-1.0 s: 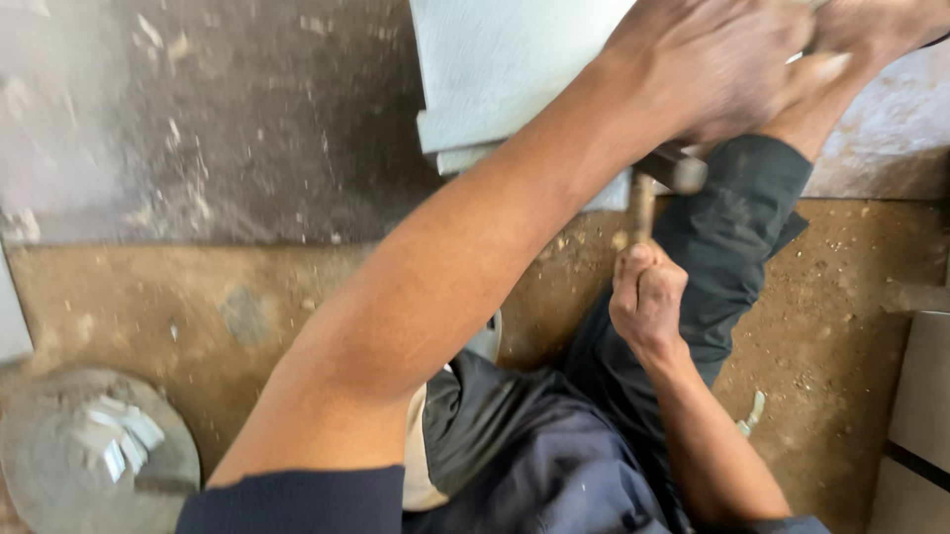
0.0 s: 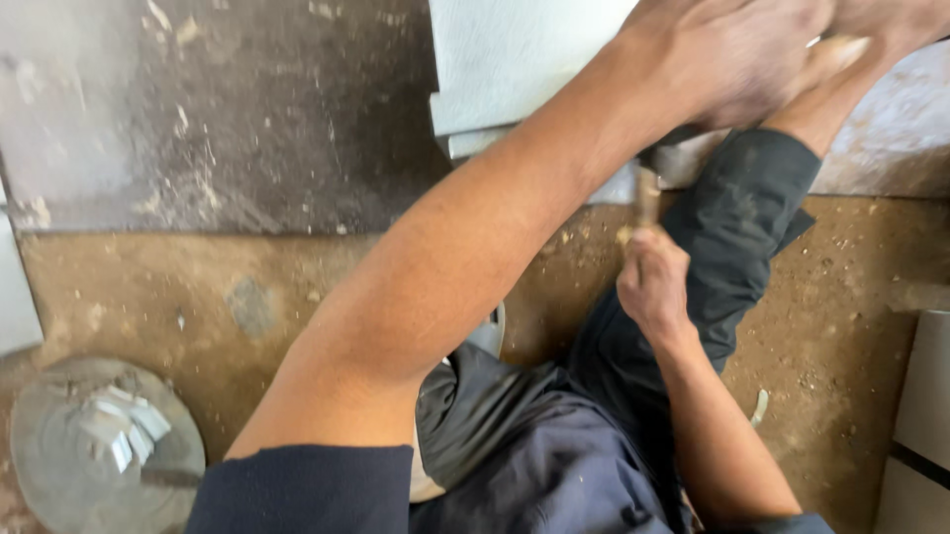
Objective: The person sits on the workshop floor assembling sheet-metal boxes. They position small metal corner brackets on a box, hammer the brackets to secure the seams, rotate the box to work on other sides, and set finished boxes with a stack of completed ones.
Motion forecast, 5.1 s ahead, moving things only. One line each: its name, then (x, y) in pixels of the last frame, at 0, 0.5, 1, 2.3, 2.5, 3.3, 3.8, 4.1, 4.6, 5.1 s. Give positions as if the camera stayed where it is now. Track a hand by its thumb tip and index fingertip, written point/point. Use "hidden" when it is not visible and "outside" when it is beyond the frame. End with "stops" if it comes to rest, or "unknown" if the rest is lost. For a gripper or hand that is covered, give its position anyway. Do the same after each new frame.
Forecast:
galvanized sheet-metal box: (520, 59) (519, 61) (521, 43) outside outside (532, 6) (713, 60) (755, 94) (777, 79) (774, 79)
hammer with wooden handle: (647, 193) (665, 212) (648, 191) (571, 309) (571, 309) (571, 309) (571, 309) (571, 309) (564, 291) (561, 267)
right hand: (646, 227)/(636, 256) (644, 230)/(633, 253) (640, 227)/(629, 259) (665, 134)/(688, 122) (674, 141)/(684, 122) (667, 152)/(673, 152) (712, 160)/(705, 157) (685, 173)/(668, 177) (536, 303)/(554, 323) (524, 257)/(537, 289)

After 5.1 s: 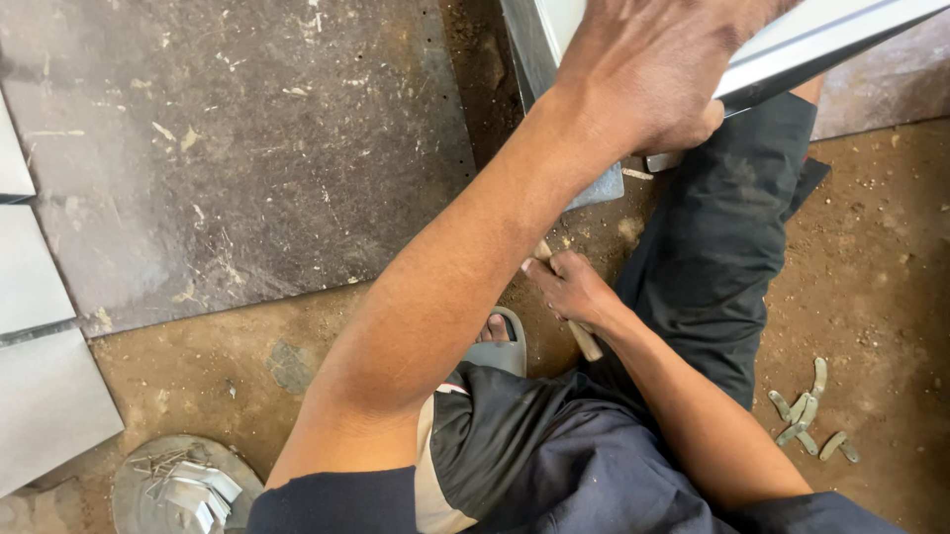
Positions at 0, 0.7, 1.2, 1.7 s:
hammer with wooden handle: (555, 274) (557, 280) (652, 192) (636, 176)
right hand: (524, 269)/(545, 298) (549, 292)/(574, 327) (654, 233)/(641, 260) (636, 211)/(637, 239)

